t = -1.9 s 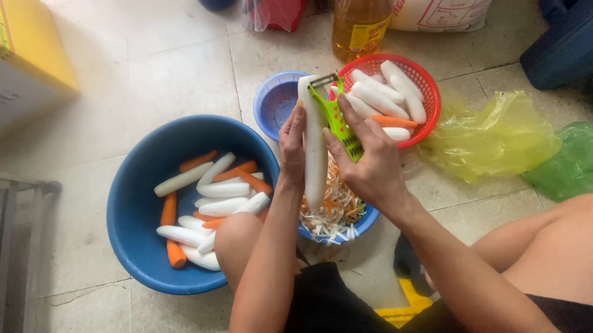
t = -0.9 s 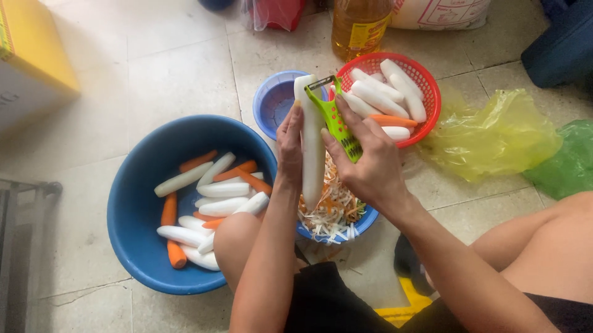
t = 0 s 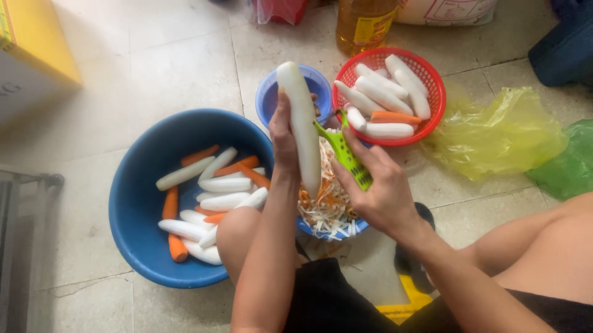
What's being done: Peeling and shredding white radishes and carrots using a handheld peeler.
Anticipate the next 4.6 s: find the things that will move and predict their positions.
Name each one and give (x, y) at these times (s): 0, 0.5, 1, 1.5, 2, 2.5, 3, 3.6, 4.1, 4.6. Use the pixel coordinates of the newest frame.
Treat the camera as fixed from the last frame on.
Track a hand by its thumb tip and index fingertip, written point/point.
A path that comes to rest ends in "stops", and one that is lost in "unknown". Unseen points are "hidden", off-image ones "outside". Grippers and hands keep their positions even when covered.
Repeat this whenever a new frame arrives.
green handheld peeler: (344, 151) (341, 109) (344, 170) (345, 110) (346, 173) (346, 108) (343, 194) (342, 107) (344, 178) (339, 103)
white radish: (302, 128) (315, 136) (287, 122) (319, 137) (289, 116) (319, 136) (274, 113) (317, 134) (283, 117) (315, 132)
left hand: (278, 95)/(310, 93) (301, 103)/(316, 88) (260, 92)/(293, 89) (307, 104)/(325, 95) (262, 87)/(292, 83) (304, 105)/(324, 96) (235, 91)/(272, 79) (302, 102)/(321, 92) (252, 86)/(281, 87) (300, 102)/(318, 90)
right hand: (337, 170)/(344, 127) (329, 129)/(340, 84) (339, 188)/(346, 147) (337, 130)/(349, 84) (341, 195)/(347, 151) (338, 128)/(350, 80) (338, 216)/(340, 176) (332, 126)/(344, 79) (341, 198)/(345, 158) (329, 123)/(343, 75)

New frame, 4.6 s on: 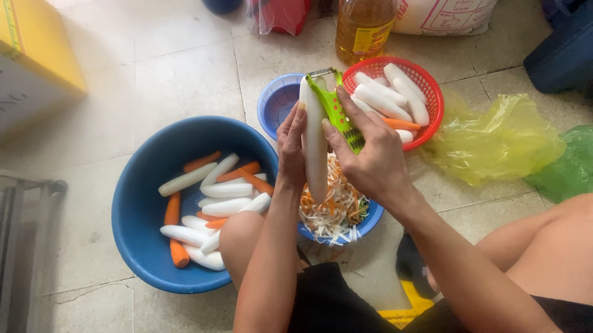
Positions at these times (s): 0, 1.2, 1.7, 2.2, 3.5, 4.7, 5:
green handheld peeler: (336, 111) (325, 136) (336, 167) (326, 115) (321, 193) (344, 227) (363, 194)
white radish: (314, 139) (307, 136) (287, 128) (311, 143) (289, 124) (281, 124) (241, 121)
left hand: (299, 110)/(317, 98) (287, 109)/(307, 100) (256, 103)/(285, 104) (290, 112)/(314, 99) (264, 101)/(286, 100) (248, 98)/(280, 94) (202, 109)/(220, 89)
right hand: (327, 130)/(340, 84) (320, 157)/(329, 112) (328, 183)/(337, 143) (317, 133)/(331, 88) (318, 211)/(323, 167) (342, 245)/(342, 207) (359, 210)/(366, 179)

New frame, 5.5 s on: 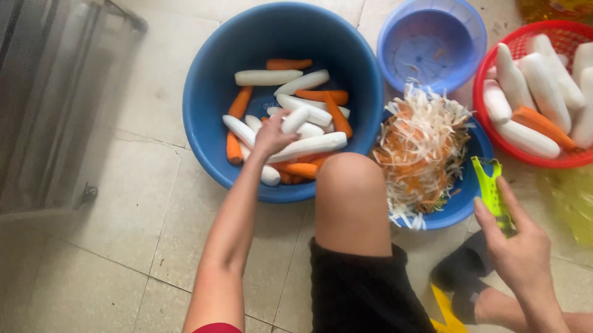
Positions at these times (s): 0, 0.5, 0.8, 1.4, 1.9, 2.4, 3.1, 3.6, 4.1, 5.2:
green handheld peeler: (491, 194) (455, 166) (451, 177) (491, 145) outside outside outside (489, 210) outside outside
white radish: (296, 119) (312, 95) stops
large white radish: (268, 78) (268, 78) (261, 77) (346, 45) (502, 143) (489, 144) (485, 130) (471, 89) (486, 122) (486, 133)
left hand: (300, 135)/(292, 112) (262, 89)/(251, 89) (247, 68)/(243, 79) outside (556, 88)/outside (529, 104)/(549, 93) (519, 88)/(547, 69) (489, 48)/(508, 27) (516, 81)/(545, 60) (524, 92)/(551, 75)
right hand: (478, 207)/(500, 179) (444, 183)/(462, 153) (440, 192)/(457, 163) (474, 165)/(505, 119) (563, 193)/outside (584, 172)/outside (549, 164)/outside (470, 228)/(510, 180) (551, 172)/outside (568, 162)/outside

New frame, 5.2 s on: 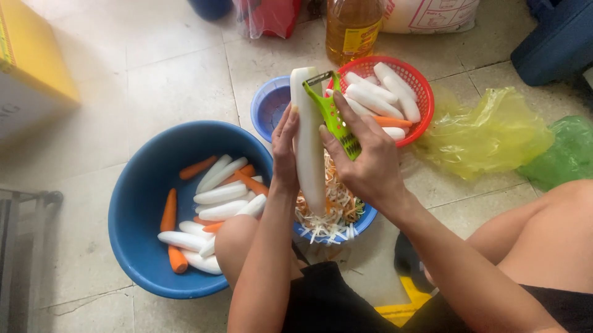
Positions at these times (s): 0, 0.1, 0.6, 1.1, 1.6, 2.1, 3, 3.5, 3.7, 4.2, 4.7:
green handheld peeler: (333, 116) (333, 107) (342, 214) (337, 108) (335, 216) (337, 118) (345, 160) (343, 108) (332, 192) (342, 131) (330, 147)
large white radish: (309, 141) (312, 140) (268, 112) (310, 138) (276, 113) (309, 138) (293, 123) (314, 141) (288, 116) (310, 133) (304, 130)
left hand: (293, 112)/(307, 97) (297, 114)/(311, 96) (239, 93)/(262, 77) (294, 113)/(310, 96) (251, 92)/(275, 82) (296, 112)/(308, 99) (268, 97)/(295, 91) (303, 114)/(315, 97) (270, 94)/(285, 88) (294, 109)/(310, 100) (291, 106)/(301, 93)
right hand: (325, 137)/(335, 91) (325, 129)/(338, 83) (339, 233)/(340, 197) (327, 130)/(341, 82) (333, 235)/(333, 196) (328, 138)/(340, 92) (340, 178)/(346, 137) (332, 128)/(346, 82) (325, 209)/(327, 167) (333, 151)/(344, 106) (325, 169)/(329, 124)

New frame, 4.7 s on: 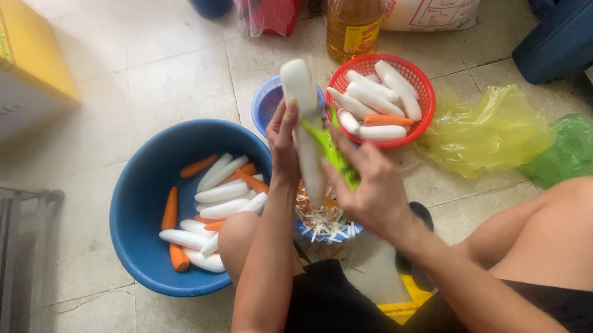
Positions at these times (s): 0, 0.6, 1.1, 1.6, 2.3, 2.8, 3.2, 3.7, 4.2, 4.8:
green handheld peeler: (332, 148) (351, 166) (344, 153) (344, 153) (350, 153) (352, 161) (346, 161) (345, 168) (308, 153) (246, 175)
large white radish: (305, 131) (297, 136) (301, 142) (295, 147) (302, 162) (309, 162) (303, 161) (289, 160) (296, 164) (299, 178)
left hand: (292, 107)/(302, 93) (269, 104)/(293, 100) (288, 106)/(296, 99) (271, 113)/(289, 104) (287, 129)/(300, 135) (284, 124)/(298, 123) (286, 127)/(292, 122) (253, 133)/(281, 128) (261, 134)/(270, 115) (218, 132)/(234, 123)
right hand: (327, 171)/(331, 125) (346, 184)/(351, 142) (339, 169)/(347, 133) (340, 168)/(344, 130) (349, 170)/(350, 137) (350, 177)/(351, 144) (346, 178)/(346, 144) (342, 187)/(343, 147) (307, 176)/(306, 134) (240, 207)/(231, 142)

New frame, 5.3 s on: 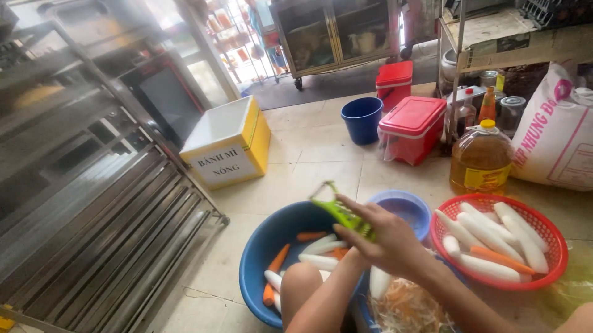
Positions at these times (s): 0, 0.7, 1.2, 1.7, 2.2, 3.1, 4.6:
green handheld peeler: (343, 213) (423, 242) (433, 245) (443, 258) (426, 250) (416, 207) (415, 251)
large white radish: (380, 273) (411, 271) (386, 221) (403, 226) (389, 221) (402, 232) (382, 211)
left hand: (391, 225)/(394, 225) (397, 222)/(403, 230) (386, 192)/(401, 204) (396, 193)/(414, 206) (378, 188)/(392, 192) (398, 203)/(411, 193) (365, 185)/(389, 190)
right hand: (339, 232)/(336, 192) (414, 248)/(432, 232) (419, 254)/(439, 235) (433, 266)/(446, 251) (420, 265)/(433, 247) (406, 218)/(424, 195) (406, 262)/(419, 235)

